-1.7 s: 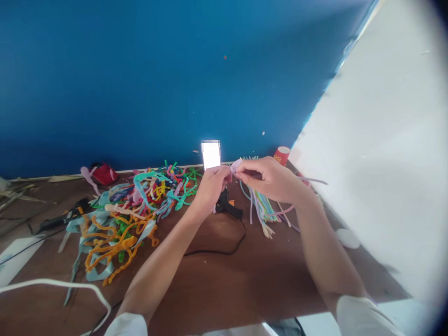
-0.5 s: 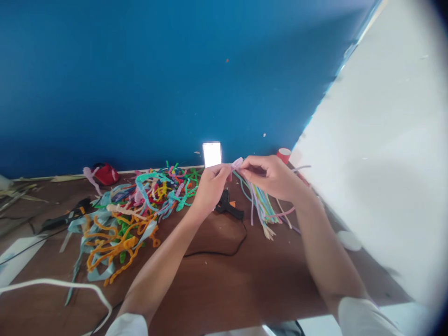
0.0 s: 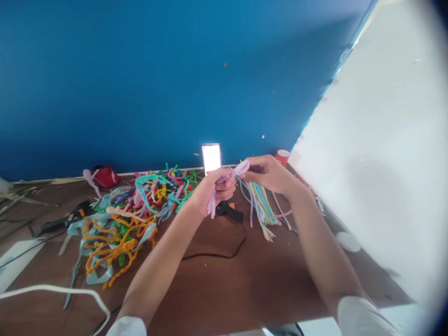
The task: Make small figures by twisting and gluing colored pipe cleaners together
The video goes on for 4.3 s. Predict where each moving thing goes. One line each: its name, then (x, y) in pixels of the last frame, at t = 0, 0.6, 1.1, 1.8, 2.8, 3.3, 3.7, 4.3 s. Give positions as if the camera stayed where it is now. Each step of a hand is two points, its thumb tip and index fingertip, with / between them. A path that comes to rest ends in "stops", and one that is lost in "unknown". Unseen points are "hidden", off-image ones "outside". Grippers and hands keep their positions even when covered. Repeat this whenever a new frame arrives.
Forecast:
lilac pipe cleaner figure: (232, 175) (240, 185) (231, 167) (236, 168) (233, 163) (237, 177) (235, 167) (232, 163)
left hand: (233, 171)/(227, 185) (241, 183)/(229, 196) (230, 168)/(228, 182) (235, 165)/(238, 177) (233, 168)/(234, 173) (241, 172)/(244, 187) (240, 166)/(240, 177) (232, 167)/(234, 168)
right hand: (238, 177)/(238, 179) (244, 175)/(246, 178) (241, 172)/(240, 175) (243, 168)/(239, 163) (239, 166)/(231, 165) (244, 169)/(238, 164) (240, 167)/(239, 167) (234, 169)/(235, 168)

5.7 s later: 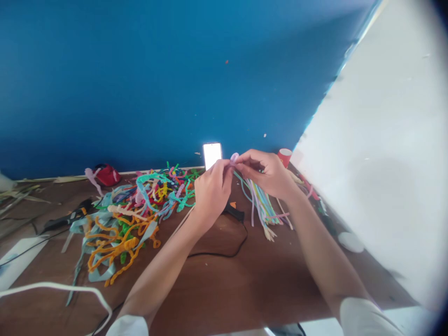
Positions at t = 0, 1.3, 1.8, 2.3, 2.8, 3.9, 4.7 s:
lilac pipe cleaner figure: (232, 161) (234, 178) (236, 165) (229, 160) (230, 179) (233, 163) (238, 165)
left hand: (232, 168)/(231, 167) (241, 170)/(241, 174) (235, 171)/(237, 165) (229, 160)/(230, 162) (236, 172)/(234, 181) (233, 168)/(235, 166) (238, 165)/(239, 178)

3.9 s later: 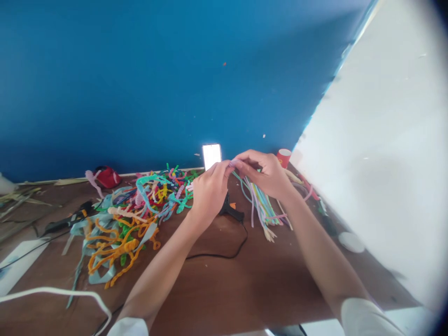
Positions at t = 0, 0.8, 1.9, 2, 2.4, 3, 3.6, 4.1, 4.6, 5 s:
lilac pipe cleaner figure: (232, 164) (236, 166) (229, 172) (229, 173) (227, 167) (231, 169) (233, 168) (234, 174) (232, 179) (232, 171)
left hand: (231, 168)/(234, 167) (236, 166)/(238, 178) (233, 166)/(233, 177) (234, 166)/(234, 179) (230, 169)/(230, 165) (233, 169)/(237, 175) (235, 168)/(237, 174) (239, 172)/(235, 186) (237, 179)/(235, 190) (240, 175)/(236, 168)
right hand: (235, 166)/(230, 165) (236, 170)/(235, 170) (236, 168)/(230, 165) (236, 168)/(231, 167) (231, 166)/(231, 168) (234, 171)/(234, 165) (231, 175)/(231, 165) (238, 179)/(230, 169) (237, 179)/(228, 179) (239, 171)/(234, 172)

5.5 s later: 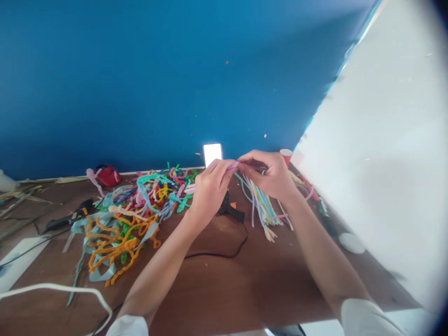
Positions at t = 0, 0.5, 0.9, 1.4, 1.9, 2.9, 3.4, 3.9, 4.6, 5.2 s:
lilac pipe cleaner figure: (232, 166) (230, 165) (236, 173) (229, 178) (233, 167) (231, 182) (233, 165) (232, 186) (236, 168) (237, 170)
left hand: (236, 169)/(237, 166) (237, 167)/(235, 166) (242, 173)/(238, 180) (237, 174)/(236, 188) (241, 170)/(236, 169) (239, 177)/(239, 178) (239, 169)/(236, 170) (243, 177)/(244, 190) (233, 171)/(233, 172) (238, 173)/(239, 186)
right hand: (238, 168)/(235, 166) (238, 169)/(243, 175) (237, 175)/(244, 173) (237, 177)/(230, 175) (238, 168)/(234, 168) (237, 184)/(232, 177) (238, 166)/(240, 165) (240, 178)/(238, 172) (239, 162)/(239, 165) (239, 172)/(234, 170)

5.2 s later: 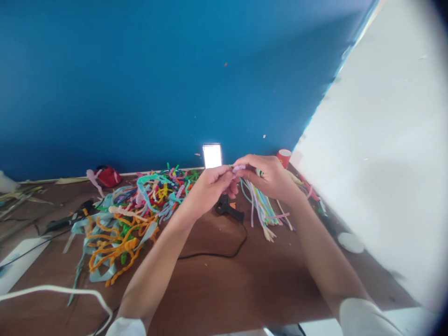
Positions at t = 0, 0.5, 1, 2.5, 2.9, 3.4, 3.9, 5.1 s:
lilac pipe cleaner figure: (236, 170) (231, 171) (233, 167) (235, 165) (231, 166) (228, 169) (230, 165) (214, 160)
left hand: (236, 173)/(238, 186) (239, 174)/(235, 172) (236, 169)/(232, 178) (231, 169)/(231, 167) (226, 168)/(229, 172) (228, 170)/(229, 174) (234, 171)/(232, 175) (218, 157)/(212, 155)
right hand: (238, 172)/(233, 170) (241, 165)/(240, 167) (239, 168)/(234, 169) (239, 165)/(241, 171) (239, 167)/(236, 166) (240, 167)/(233, 170) (238, 164)/(234, 160) (236, 166)/(236, 171)

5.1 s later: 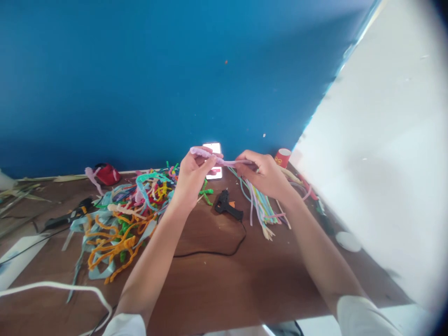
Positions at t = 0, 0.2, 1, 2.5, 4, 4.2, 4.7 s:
left hand: (218, 156)/(212, 154) (220, 158)/(216, 156) (231, 169)/(221, 161) (230, 164)/(226, 160) (222, 154)/(230, 164) (225, 156)/(230, 165) (226, 157)/(225, 168)
right hand: (236, 165)/(236, 170) (234, 168)/(236, 177) (235, 171)/(231, 169) (231, 168)/(226, 160) (235, 170)/(228, 171) (237, 166)/(233, 171) (233, 169)/(228, 170)

